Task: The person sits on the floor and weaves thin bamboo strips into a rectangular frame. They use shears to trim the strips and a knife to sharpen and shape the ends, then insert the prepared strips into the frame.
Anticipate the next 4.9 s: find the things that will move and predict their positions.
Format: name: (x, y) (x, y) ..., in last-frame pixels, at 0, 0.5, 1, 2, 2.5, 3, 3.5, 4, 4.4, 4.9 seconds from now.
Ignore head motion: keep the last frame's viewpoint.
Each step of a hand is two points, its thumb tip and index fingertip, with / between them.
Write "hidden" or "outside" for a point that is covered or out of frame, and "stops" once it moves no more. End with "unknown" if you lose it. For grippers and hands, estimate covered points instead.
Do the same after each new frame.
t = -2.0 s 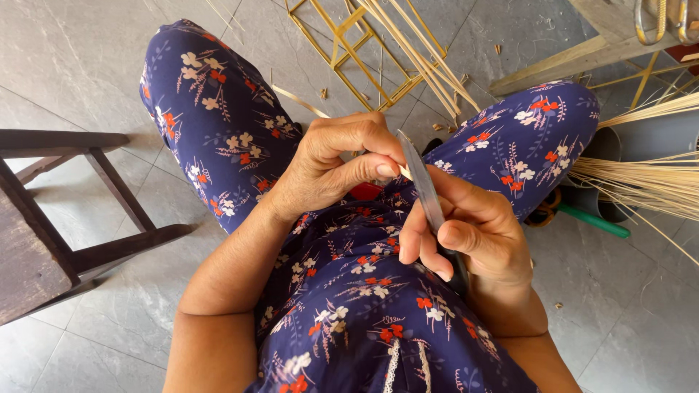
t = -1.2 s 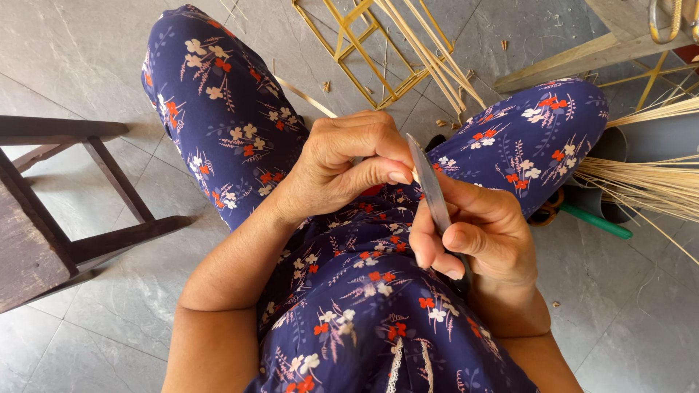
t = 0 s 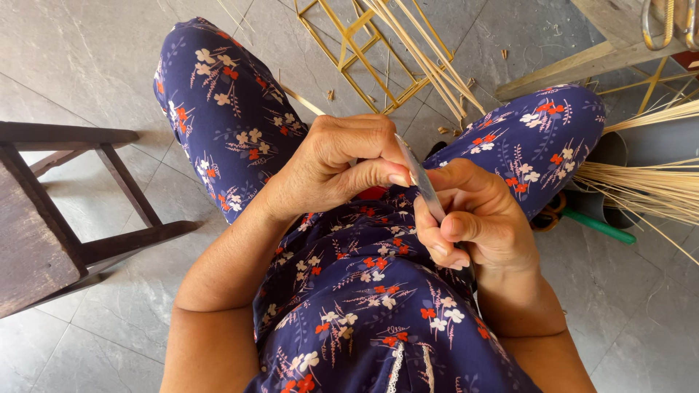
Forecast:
black-handled knife: (434, 205) (430, 197) (439, 197) (441, 173) (453, 172) (426, 151) (430, 128) (421, 118) (414, 117) (390, 136)
thin pale bamboo strip: (324, 115) (311, 116) (318, 130) (410, 150) (423, 143) (416, 130) (407, 110) (400, 92) (416, 53) (395, 21)
left hand: (408, 180)/(406, 174) (403, 167)/(402, 164) (408, 171)/(409, 170) (405, 152)/(412, 157) (407, 148)/(412, 148) (400, 131)/(402, 138) (381, 118)/(387, 131) (368, 73)/(364, 55) (420, 64)/(424, 35) (404, 26)/(404, 32)
right hand: (454, 224)/(427, 176) (449, 202)/(421, 164) (457, 203)/(429, 169) (458, 173)/(430, 146) (460, 163)/(439, 134) (432, 136)/(407, 117) (442, 116)/(418, 101) (415, 100)/(408, 88) (387, 76)/(379, 81) (361, 98)/(353, 84)

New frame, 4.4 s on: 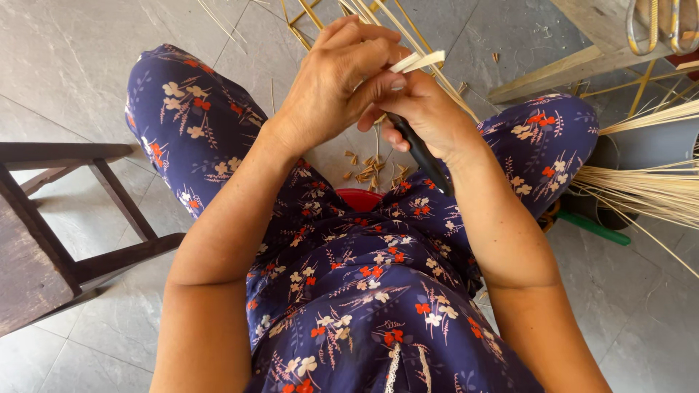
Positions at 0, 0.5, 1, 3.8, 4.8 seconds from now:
black-handled knife: (403, 129) (380, 148) (385, 129) (413, 151) (559, 165)
thin pale bamboo strip: (402, 68) (377, 40) (360, 61) hidden (406, 126)
left hand: (405, 80)/(408, 51) (386, 45)/(387, 50) (364, 16)/outside outside (385, 133)/(396, 127)
right hand: (374, 90)/(367, 94) (349, 112)/(341, 98) (365, 97)/(363, 91) (414, 101)/(397, 98) (576, 165)/(536, 147)

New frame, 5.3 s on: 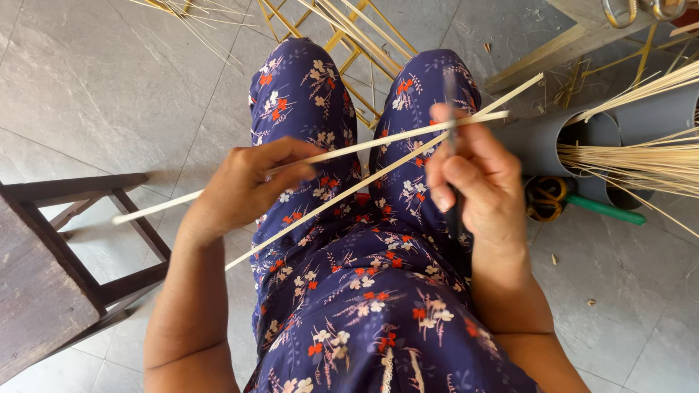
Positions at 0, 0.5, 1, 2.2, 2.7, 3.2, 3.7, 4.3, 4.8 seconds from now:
black-handled knife: (452, 153) (421, 174) (407, 192) (401, 203) (403, 206) (406, 204) (404, 200) (406, 196) (400, 189)
thin pale bamboo strip: (317, 159) (273, 160) (283, 151) (264, 149) (268, 149) (269, 154) (271, 158) (273, 164) (269, 171)
left hand: (313, 168)/(320, 153) (371, 137)/(388, 124) (355, 153)/(358, 154) (361, 163)/(365, 156) (362, 166)/(369, 159) (368, 167)/(373, 162) (369, 164)/(376, 159) (375, 170)/(382, 166) (373, 165)/(383, 164)
right hand: (451, 160)/(439, 108) (428, 191)/(420, 118) (412, 197)/(383, 142) (419, 210)/(383, 157) (421, 212)/(387, 164) (424, 211)/(392, 169) (423, 204)/(395, 166) (424, 193)/(401, 161) (413, 183)/(386, 155)

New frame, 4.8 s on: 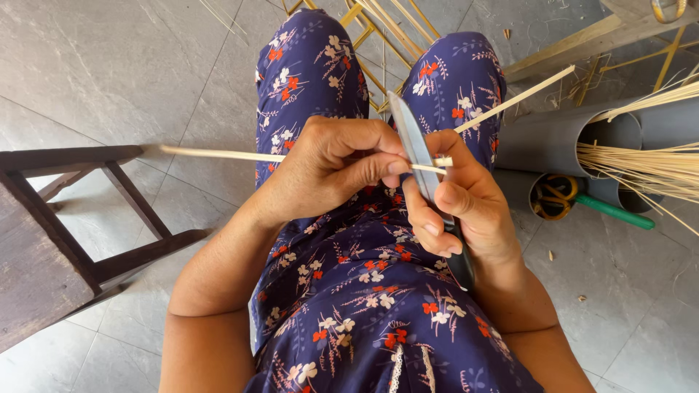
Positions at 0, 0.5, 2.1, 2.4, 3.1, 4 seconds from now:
black-handled knife: (430, 188) (416, 180) (402, 171) (411, 172) (354, 192) (377, 181)
thin pale bamboo strip: (288, 159) (315, 163) (431, 90) (440, 91) (409, 76) (449, 40)
left hand: (402, 160)/(411, 159) (392, 147)/(387, 143) (428, 93)/(430, 62) (417, 113)/(410, 112) unknown
right hand: (446, 183)/(415, 149) (431, 172)/(399, 147) (397, 142)/(367, 127) (410, 136)/(388, 124) (345, 168)/(325, 164) (360, 154)/(333, 142)

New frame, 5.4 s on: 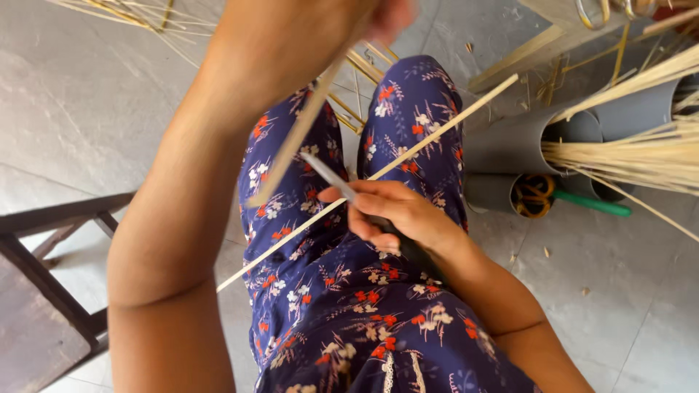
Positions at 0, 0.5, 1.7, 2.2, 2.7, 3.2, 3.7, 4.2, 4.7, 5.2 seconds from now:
black-handled knife: (369, 213) (489, 193) (493, 150) (487, 145) (490, 167) (545, 165) (584, 171) (617, 187) (593, 172) (459, 155)
thin pale bamboo strip: (322, 90) (366, 147) (418, 162) (411, 165) (409, 186) (461, 175) (426, 167) (462, 155) (411, 142) (403, 154)
thin pale bamboo strip: hidden (379, 147) (418, 166) (409, 160) (384, 155) (419, 167) stops
left hand: outside (325, 182)/(336, 171) (329, 207)/(331, 196) (323, 195)/(324, 186) (316, 188)/(313, 189) (368, 221)/(375, 199) (294, 189)/(297, 186) (244, 148)/(240, 146) (175, 118)/(175, 102) (411, 168)/(423, 121)
right hand: (362, 196)/(331, 198) (476, 183)/(460, 167) (485, 122)/(475, 130) (473, 121)/(469, 128) (474, 147)/(466, 157) (536, 147)/(519, 154) (600, 142)/(580, 145) (665, 161)/(629, 165) (625, 142)/(593, 149) (426, 148)/(417, 152)

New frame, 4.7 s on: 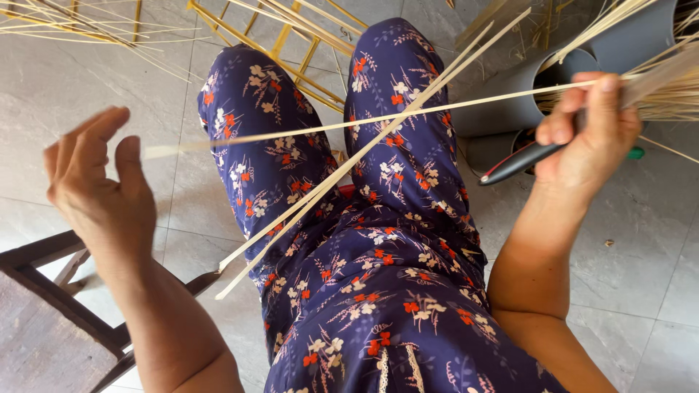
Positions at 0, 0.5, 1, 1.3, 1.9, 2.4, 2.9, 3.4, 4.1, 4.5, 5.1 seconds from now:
black-handled knife: (584, 118) (429, 123) (426, 150) (404, 173) (403, 189) (403, 187) (400, 189) (398, 184) (408, 174) (409, 173) (392, 175)
thin pale bamboo strip: (388, 117) (372, 132) (358, 140) (368, 129) (227, 257) (231, 252) (234, 253) (233, 255) (370, 119) (356, 129) (341, 126)
left hand: (133, 132)/(127, 116) (375, 146)/(376, 93) (355, 151)/(366, 122) (360, 142)/(365, 121) (360, 142)/(365, 119) (364, 136)/(366, 116) (360, 143)/(366, 119) (361, 135)/(362, 124) (364, 129)/(364, 117) (350, 140)/(352, 123) (337, 115)/(328, 90)
right hand: (615, 78)/(582, 92) (393, 121)/(386, 127) (440, 142)/(411, 88) (416, 158)/(380, 105) (416, 161)/(383, 114) (420, 161)/(386, 111) (413, 166)/(382, 118) (408, 158)/(379, 108) (420, 138)/(382, 97) (421, 139)/(384, 104) (404, 139)/(365, 119)

